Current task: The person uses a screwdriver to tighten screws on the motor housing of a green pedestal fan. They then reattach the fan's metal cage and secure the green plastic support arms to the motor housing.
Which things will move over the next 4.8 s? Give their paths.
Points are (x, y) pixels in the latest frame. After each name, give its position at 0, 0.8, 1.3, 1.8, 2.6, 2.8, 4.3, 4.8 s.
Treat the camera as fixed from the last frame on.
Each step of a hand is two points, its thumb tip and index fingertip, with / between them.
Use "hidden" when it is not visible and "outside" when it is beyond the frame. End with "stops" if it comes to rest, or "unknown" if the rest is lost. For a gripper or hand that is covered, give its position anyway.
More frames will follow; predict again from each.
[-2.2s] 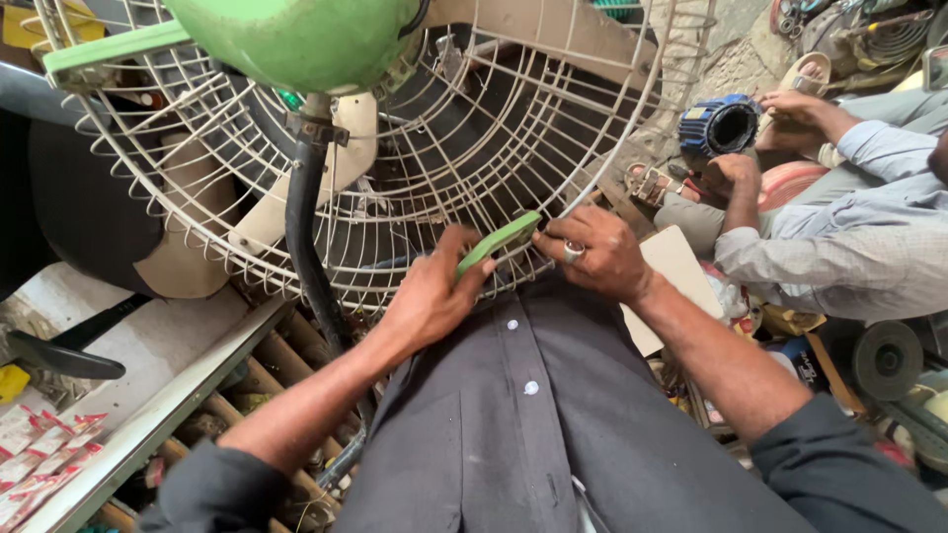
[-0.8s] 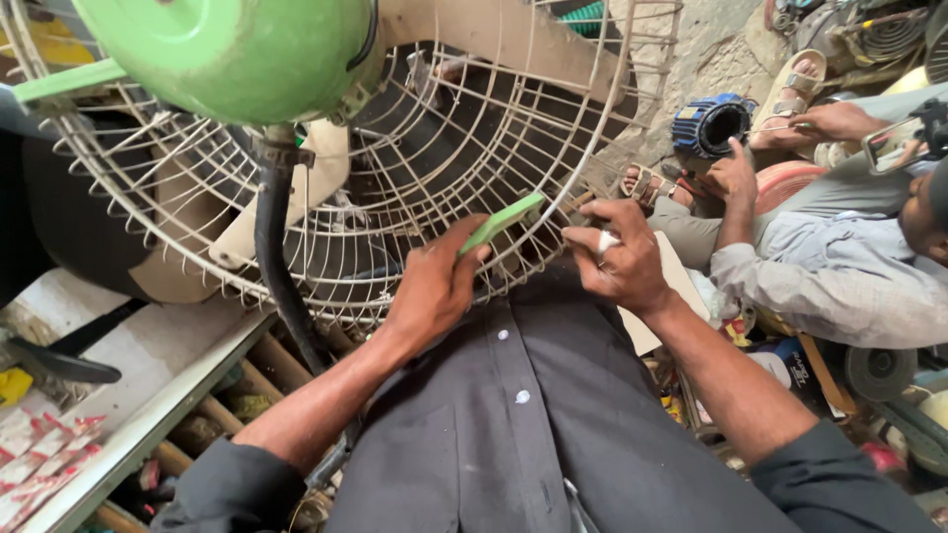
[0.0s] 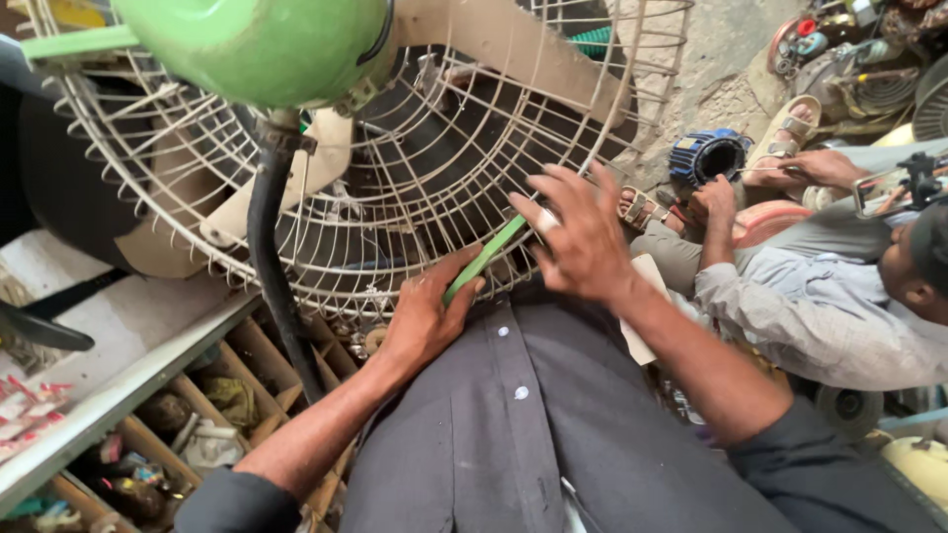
green fan support arm: (465, 278) (441, 286) (423, 278) (406, 235) (411, 254) (422, 275) (412, 207) (400, 281)
left hand: (478, 282)/(475, 246) (468, 283)/(467, 254) (447, 277)/(455, 243) (430, 242)/(432, 217) (426, 258)/(420, 238) (417, 273)/(421, 256) (507, 237)/(513, 246) (517, 262)/(506, 251)
right hand: (541, 244)/(518, 200) (533, 248)/(498, 228) (529, 249)/(479, 209) (521, 246)/(485, 211) (514, 228)/(494, 210) (516, 236)/(489, 214) (423, 211)/(415, 200) (439, 274)/(412, 268)

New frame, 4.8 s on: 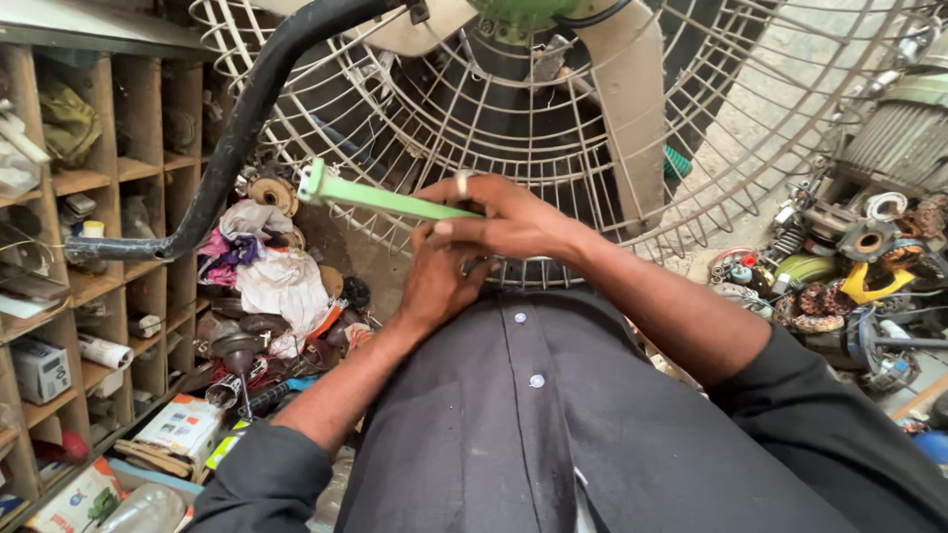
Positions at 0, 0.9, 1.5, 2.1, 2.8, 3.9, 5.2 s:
green fan support arm: (403, 206) (401, 286) (482, 144) (468, 155) (448, 163) stops
left hand: (494, 268)/(493, 253) (512, 267)/(478, 230) (516, 270)/(493, 247) (526, 276)/(500, 259) (518, 268)/(500, 269) (518, 270)/(511, 261) (527, 273)/(509, 268)
right hand: (442, 233)/(419, 204) (446, 287)/(415, 272) (481, 176)/(485, 131) (455, 183)/(457, 164) (431, 179)/(434, 158) (456, 181)/(446, 138) (477, 218)/(466, 173)

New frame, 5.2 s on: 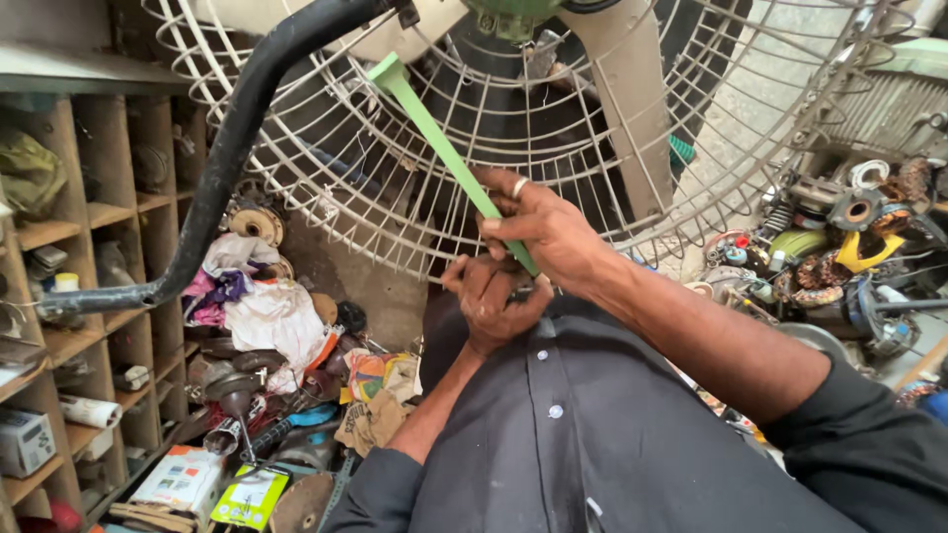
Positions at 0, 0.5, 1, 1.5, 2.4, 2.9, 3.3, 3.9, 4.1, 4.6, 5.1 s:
green fan support arm: (459, 170) (496, 147) (517, 151) (517, 152) (549, 153) (571, 128) (537, 147) (574, 136) (568, 134) (560, 152) (529, 159)
green fan with wire cage: (507, 38) (507, 38) (507, 38) (507, 38) outside outside outside outside outside outside outside
left hand: (543, 278)/(524, 274) (540, 280)/(528, 273) (537, 283)/(522, 279) (469, 12)/outside outside outside outside outside outside outside outside
right hand: (490, 224)/(471, 178) (487, 172)/(504, 203) (501, 180)/(511, 206) (506, 178)/(508, 197) (536, 169)/(529, 187) (555, 133)/(557, 190) (520, 189)/(519, 198) (559, 143)/(555, 177) (551, 146)/(546, 178) (548, 174)/(546, 204) (513, 198)/(514, 215)

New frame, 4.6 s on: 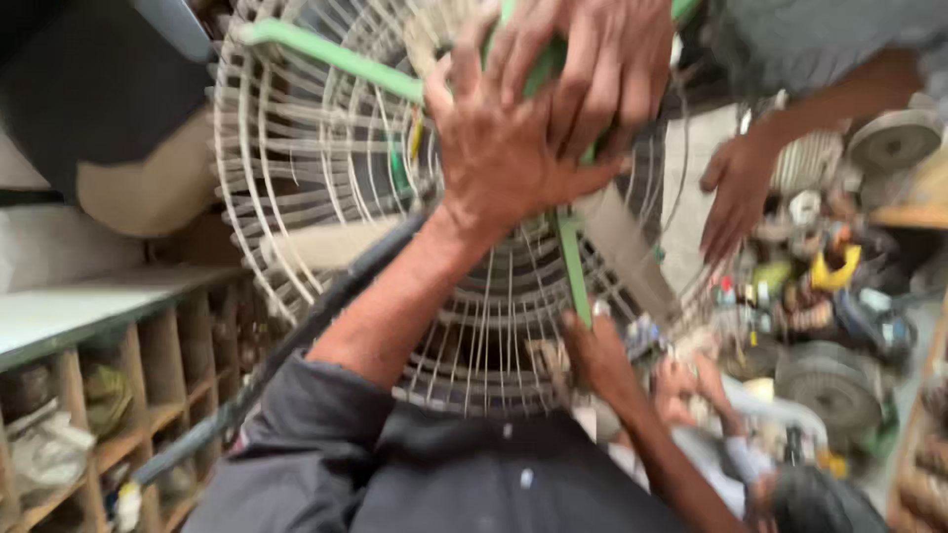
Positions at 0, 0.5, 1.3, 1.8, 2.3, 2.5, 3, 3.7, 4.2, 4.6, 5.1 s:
green fan support arm: (579, 293) (557, 303) (596, 292) (591, 280) (566, 278) (502, 299) (552, 286) (560, 279) (550, 280) (561, 306) (561, 306)
green fan with wire cage: (511, 118) (519, 115) (562, 117) (549, 109) (547, 92) (540, 67) (557, 87) (557, 96) (540, 122) (494, 194) (502, 202)
left hand: (640, 146)/(595, 48) (633, 137)/(589, 37) (565, 120)/(503, 11) (618, 178)/(595, 94) (618, 162)/(601, 67) (623, 148)/(610, 46) (619, 154)/(599, 61) (620, 163)/(598, 74) (600, 169)/(569, 98) (549, 180)/(508, 131) (525, 280)/(514, 254)
right hand: (577, 313)/(579, 333) (554, 336)/(554, 345) (575, 290)/(578, 301) (572, 267)/(571, 271) (547, 302)/(552, 291) (500, 316)/(509, 297) (546, 302)/(558, 289) (547, 289)/(548, 289) (544, 297)/(555, 309) (580, 424)/(579, 406) (609, 410)/(615, 389)

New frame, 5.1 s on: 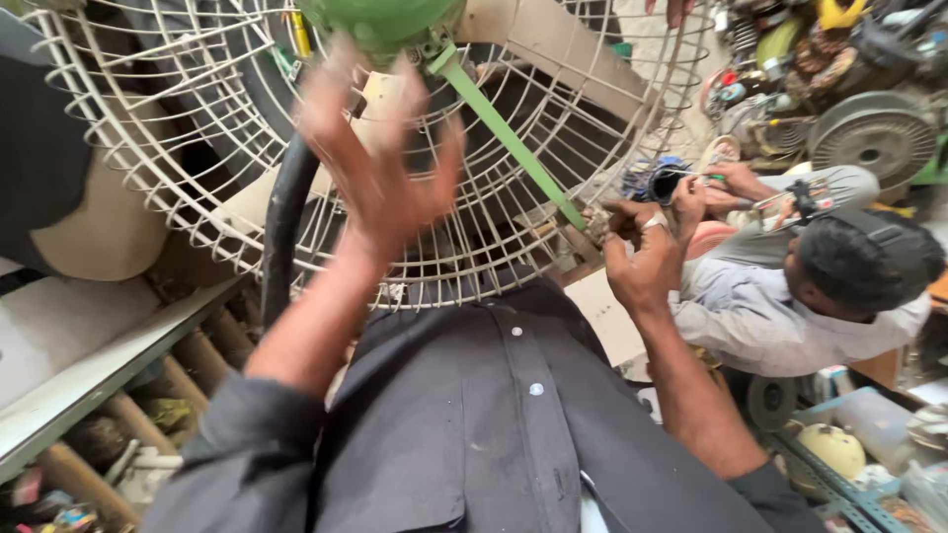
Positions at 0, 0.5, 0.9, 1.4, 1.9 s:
green fan with wire cage: (382, 56) (382, 56) (382, 56) outside outside
left hand: (450, 126)/(410, 90) (511, 208)/(510, 175) (450, 7)/outside outside outside
right hand: (610, 236)/(608, 210) (579, 229)/(592, 190) (530, 191)/(540, 148) (528, 174)/(526, 136) (524, 167)/(525, 119)

